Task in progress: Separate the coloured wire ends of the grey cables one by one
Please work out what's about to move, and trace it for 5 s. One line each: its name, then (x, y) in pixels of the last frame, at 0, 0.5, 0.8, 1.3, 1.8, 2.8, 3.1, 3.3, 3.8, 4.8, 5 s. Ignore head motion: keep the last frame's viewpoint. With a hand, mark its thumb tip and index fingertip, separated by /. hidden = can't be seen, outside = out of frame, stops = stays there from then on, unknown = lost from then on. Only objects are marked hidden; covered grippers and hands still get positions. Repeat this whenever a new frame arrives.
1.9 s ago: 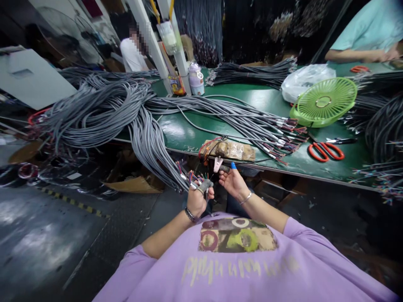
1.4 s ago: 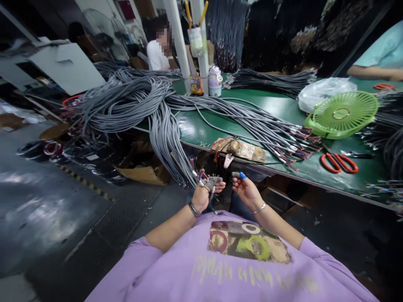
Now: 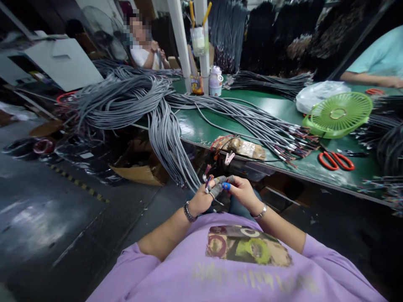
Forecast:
bunch of grey cables with coloured wire ends: (169, 147) (172, 140) (174, 140) (173, 139) (175, 136) (173, 136) stops
left hand: (221, 186)/(225, 179) (223, 184)/(220, 191) (225, 186)/(222, 194) (218, 179)/(218, 185) (223, 184)/(221, 192) (219, 181)/(218, 187) (218, 181)/(217, 187) (218, 180)/(216, 186) (217, 179)/(215, 186) (216, 176)/(215, 183) (219, 176)/(217, 184)
right hand: (223, 186)/(223, 187) (236, 173)/(234, 175) (221, 181)/(223, 181) (222, 180)/(224, 181) (222, 180)/(222, 180) (231, 171)/(229, 175) (221, 180)/(222, 180) (221, 181)/(222, 182) (221, 177)/(221, 180) (227, 170)/(227, 175) (222, 173)/(222, 176)

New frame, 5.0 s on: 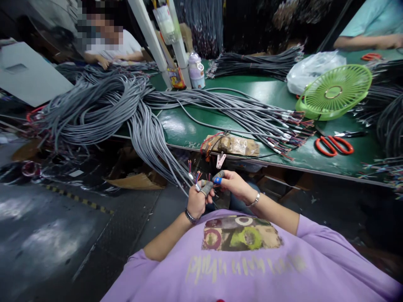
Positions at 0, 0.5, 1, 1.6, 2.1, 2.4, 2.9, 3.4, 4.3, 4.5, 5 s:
left hand: (212, 182)/(212, 190) (211, 181)/(211, 188) (217, 178)/(214, 184) (220, 174)/(218, 179) (220, 177)/(217, 184) (219, 175)/(217, 180) (219, 173)/(218, 179) (220, 175)/(218, 181) (219, 174)/(218, 179) (219, 174)/(218, 179) (216, 177)/(216, 182)
right hand: (214, 179)/(216, 181) (218, 175)/(223, 178) (224, 155)/(216, 164) (223, 152)/(216, 159) (222, 157)/(218, 162) (224, 155)/(218, 163) (223, 152)/(216, 160) (228, 151)/(216, 160) (222, 152)/(218, 160) (223, 152)/(218, 159) (222, 156)/(218, 162)

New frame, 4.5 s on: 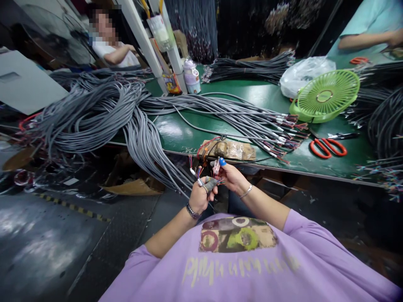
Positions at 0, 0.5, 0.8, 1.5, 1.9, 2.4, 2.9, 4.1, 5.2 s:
right hand: (219, 158)/(215, 165) (219, 161)/(215, 167) (219, 162)/(215, 167) (221, 156)/(214, 165) (224, 156)/(213, 165) (221, 158)/(214, 165) (219, 158)/(214, 166) (218, 181)/(218, 182) (213, 181)/(216, 183)

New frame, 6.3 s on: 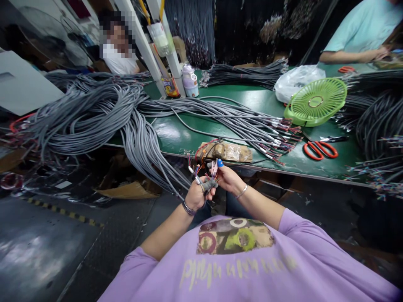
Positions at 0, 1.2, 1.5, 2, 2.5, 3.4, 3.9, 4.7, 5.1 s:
right hand: (218, 157)/(210, 165) (218, 157)/(212, 166) (220, 157)/(212, 165) (218, 161)/(211, 165) (219, 161)/(212, 170) (214, 183)/(215, 183) (215, 179)/(216, 182) (219, 159)/(212, 168) (222, 157)/(211, 167)

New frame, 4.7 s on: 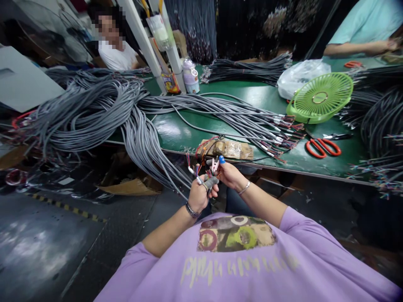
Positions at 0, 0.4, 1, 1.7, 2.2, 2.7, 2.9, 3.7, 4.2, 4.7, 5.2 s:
right hand: (220, 156)/(213, 166) (223, 154)/(211, 164) (218, 160)/(213, 165) (219, 153)/(212, 162) (217, 177)/(217, 180) (215, 181)/(217, 182) (217, 178)/(219, 180) (219, 156)/(211, 163) (219, 172)/(217, 177) (214, 179)/(216, 181) (219, 157)/(213, 167)

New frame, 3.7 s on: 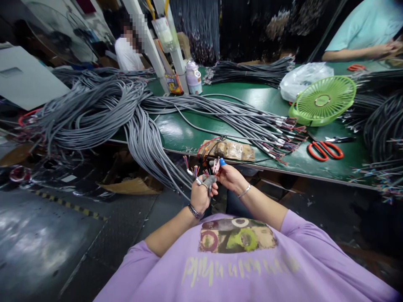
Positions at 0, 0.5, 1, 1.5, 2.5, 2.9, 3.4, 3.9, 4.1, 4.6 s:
left hand: (214, 175)/(213, 180) (214, 181)/(213, 186) (217, 184)/(215, 190) (215, 178)/(215, 183) (213, 179)/(212, 184) (214, 175)/(213, 181) (214, 175)/(213, 181) (215, 177)/(213, 182) (215, 177)/(213, 182) (211, 186)/(210, 191)
right hand: (221, 157)/(213, 164) (220, 172)/(218, 177) (215, 180)/(218, 181) (221, 157)/(215, 167) (220, 158)/(214, 165) (218, 161)/(216, 167) (219, 158)/(215, 165) (221, 158)/(215, 165) (222, 157)/(215, 166) (217, 181)/(215, 182)

